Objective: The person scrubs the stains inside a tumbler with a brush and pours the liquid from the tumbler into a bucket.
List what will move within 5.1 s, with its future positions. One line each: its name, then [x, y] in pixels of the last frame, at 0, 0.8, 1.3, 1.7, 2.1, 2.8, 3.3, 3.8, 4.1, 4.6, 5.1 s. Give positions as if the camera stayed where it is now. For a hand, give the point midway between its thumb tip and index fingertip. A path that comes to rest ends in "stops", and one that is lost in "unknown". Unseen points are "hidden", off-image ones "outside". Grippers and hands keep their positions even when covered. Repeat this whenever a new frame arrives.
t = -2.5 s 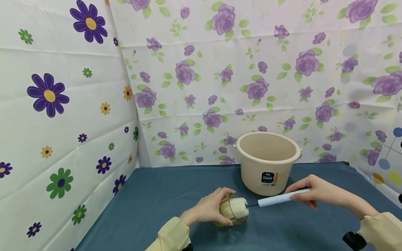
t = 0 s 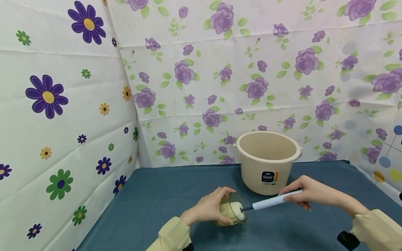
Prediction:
sponge brush with light blue handle: [261, 205] [263, 202] [264, 203] [265, 200] [268, 200] [267, 200] [270, 196] [275, 199] [275, 201] [272, 198] [274, 196]
right hand: [278, 194] [281, 191] [282, 191] [283, 188] [286, 188] [288, 187] [291, 185] [295, 186] [295, 188] [293, 185] [296, 184]

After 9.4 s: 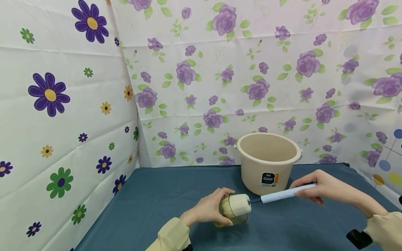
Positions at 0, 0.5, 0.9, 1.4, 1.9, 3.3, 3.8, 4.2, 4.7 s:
sponge brush with light blue handle: [269, 198] [271, 200] [268, 204] [264, 202] [262, 204] [260, 206] [260, 204] [264, 202] [267, 204]
right hand: [290, 188] [291, 189] [288, 192] [283, 192] [281, 194] [278, 197] [279, 195] [283, 192] [286, 193]

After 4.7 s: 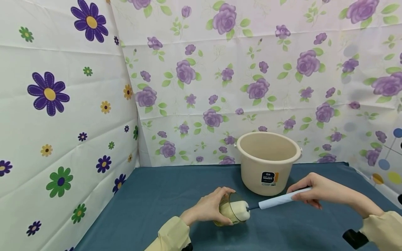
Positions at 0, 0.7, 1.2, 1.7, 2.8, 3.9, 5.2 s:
sponge brush with light blue handle: [266, 204] [266, 197] [271, 201] [268, 201] [274, 201] [272, 197] [269, 197]
right hand: [286, 192] [287, 187] [290, 190] [290, 189] [293, 188] [293, 186] [291, 185]

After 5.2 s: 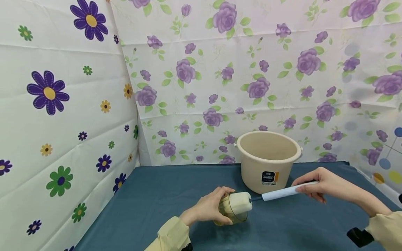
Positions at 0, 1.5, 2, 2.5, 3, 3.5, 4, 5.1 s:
sponge brush with light blue handle: [269, 196] [269, 196] [273, 200] [269, 202] [268, 201] [272, 199] [276, 199] [285, 196]
right hand: [291, 184] [289, 185] [294, 190] [291, 192] [290, 190] [293, 189] [299, 189] [308, 190]

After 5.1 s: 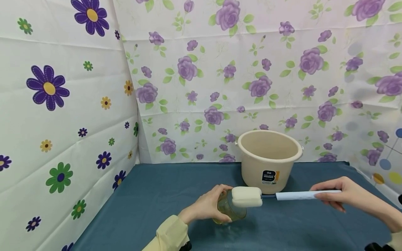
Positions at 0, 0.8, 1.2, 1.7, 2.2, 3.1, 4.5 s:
sponge brush with light blue handle: [286, 196] [302, 195] [305, 200] [303, 206] [303, 209] hidden [303, 219]
right hand: [309, 190] [325, 190] [328, 194] [324, 198] [324, 203] unknown

